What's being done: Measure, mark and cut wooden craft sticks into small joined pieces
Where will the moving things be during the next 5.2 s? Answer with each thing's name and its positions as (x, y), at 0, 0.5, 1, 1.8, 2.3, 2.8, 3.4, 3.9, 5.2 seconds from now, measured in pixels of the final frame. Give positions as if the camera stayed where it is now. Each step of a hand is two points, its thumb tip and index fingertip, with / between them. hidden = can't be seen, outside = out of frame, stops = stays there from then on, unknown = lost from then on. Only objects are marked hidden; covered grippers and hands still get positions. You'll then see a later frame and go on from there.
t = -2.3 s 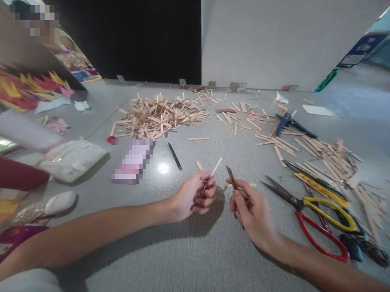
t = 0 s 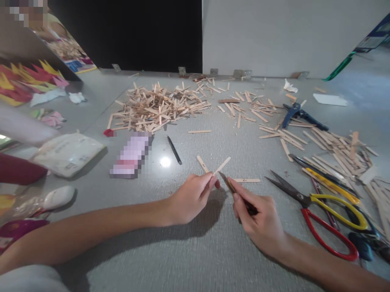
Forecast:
notched wooden craft stick: (219, 169) (234, 186) (245, 207) (237, 201) (232, 190) (233, 193) (234, 201) (239, 209) (244, 200)
slim metal utility knife: (236, 194) (240, 202) (244, 214) (242, 207) (240, 197) (242, 203) (242, 210) (244, 211) (249, 204)
left hand: (215, 179)/(216, 192) (215, 187)/(219, 187) (224, 210)/(239, 201) (220, 197)/(223, 186) (217, 193)/(218, 181) (217, 197)/(220, 185) (218, 206)/(224, 193) (222, 206)/(225, 191) (247, 211)/(222, 225)
right hand: (235, 196)/(222, 180) (241, 203)/(228, 202) (245, 207)/(233, 209) (238, 205)/(229, 215) (235, 206)/(234, 219) (237, 211)/(238, 228) (238, 218)/(238, 237) (237, 212)/(232, 224) (238, 203)/(255, 217)

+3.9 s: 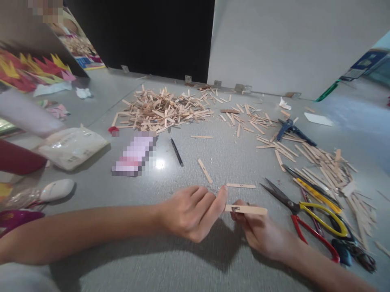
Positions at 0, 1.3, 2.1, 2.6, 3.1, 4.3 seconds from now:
notched wooden craft stick: (238, 209) (244, 200) (234, 173) (236, 175) (235, 176) (241, 188)
slim metal utility knife: (240, 214) (248, 206) (248, 225) stops
scissors with red and yellow handles: (302, 214) (302, 214) (302, 214) (309, 224) (331, 249) (271, 251)
left hand: (222, 205)/(225, 193) (247, 208)/(223, 222) (226, 181)/(223, 208) (226, 183)/(226, 209) (224, 182)/(227, 206) (232, 196)/(223, 221)
right hand: (233, 216)/(227, 227) (236, 204)/(251, 219) (303, 207)/(292, 200) (304, 228)/(308, 227) (277, 237)/(270, 228) (246, 247)/(254, 253)

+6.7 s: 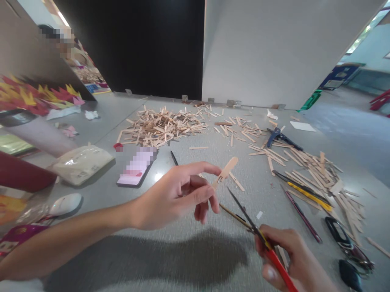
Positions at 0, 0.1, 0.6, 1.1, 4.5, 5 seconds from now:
notched wooden craft stick: (221, 177) (223, 179) (228, 192) (229, 193) (221, 182) (221, 182)
scissors with red and yellow handles: (262, 238) (265, 238) (261, 242) (262, 242) (247, 221) (250, 224)
left hand: (220, 191)/(223, 182) (221, 193)/(225, 185) (225, 201)/(232, 199) (226, 203)/(231, 198) unknown
right hand: (263, 271)/(257, 251) (261, 268)/(257, 247) (251, 253)/(267, 265) (249, 257)/(265, 266) (240, 223)/(255, 243) (242, 230)/(263, 248)

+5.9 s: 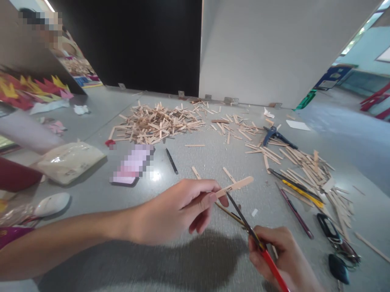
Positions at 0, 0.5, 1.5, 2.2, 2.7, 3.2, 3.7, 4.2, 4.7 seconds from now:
scissors with red and yellow handles: (257, 239) (257, 241) (261, 247) (261, 242) (261, 242) (261, 242) (258, 243) stops
left hand: (227, 193)/(222, 210) (221, 197)/(214, 218) (237, 198)/(221, 222) (235, 197)/(223, 221) (232, 200)/(222, 222) (234, 199)/(222, 222) (227, 198)/(218, 218) (232, 190)/(210, 213) (232, 196)/(208, 219)
right hand: (240, 247)/(250, 261) (240, 249)/(252, 260) (249, 263)/(266, 288) (254, 263)/(251, 256) (247, 251)/(254, 259) (244, 249)/(252, 250) (246, 252)/(265, 280) (252, 265)/(253, 246) (246, 252)/(255, 259)

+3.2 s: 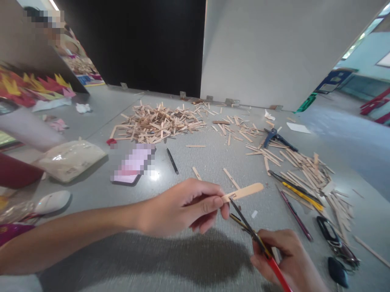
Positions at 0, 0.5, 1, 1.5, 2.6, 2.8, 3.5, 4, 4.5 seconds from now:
notched wooden craft stick: (236, 195) (233, 193) (230, 184) (233, 195) (232, 225) (224, 214) (216, 210) (215, 210) (218, 205)
scissors with red and yellow handles: (260, 244) (258, 244) (256, 241) (257, 242) (260, 239) (260, 239) (254, 236) (254, 235) (260, 229)
left hand: (235, 200)/(222, 223) (228, 199)/(219, 219) (233, 191)/(211, 213) (233, 197)/(209, 219) (219, 203)/(223, 221) (215, 194)/(224, 206) (210, 202)/(207, 204) (211, 205)/(205, 205) (213, 198)/(213, 198)
right hand: (244, 251)/(251, 252) (246, 254)/(264, 282) (252, 266)/(253, 248) (246, 254)/(255, 261) unknown

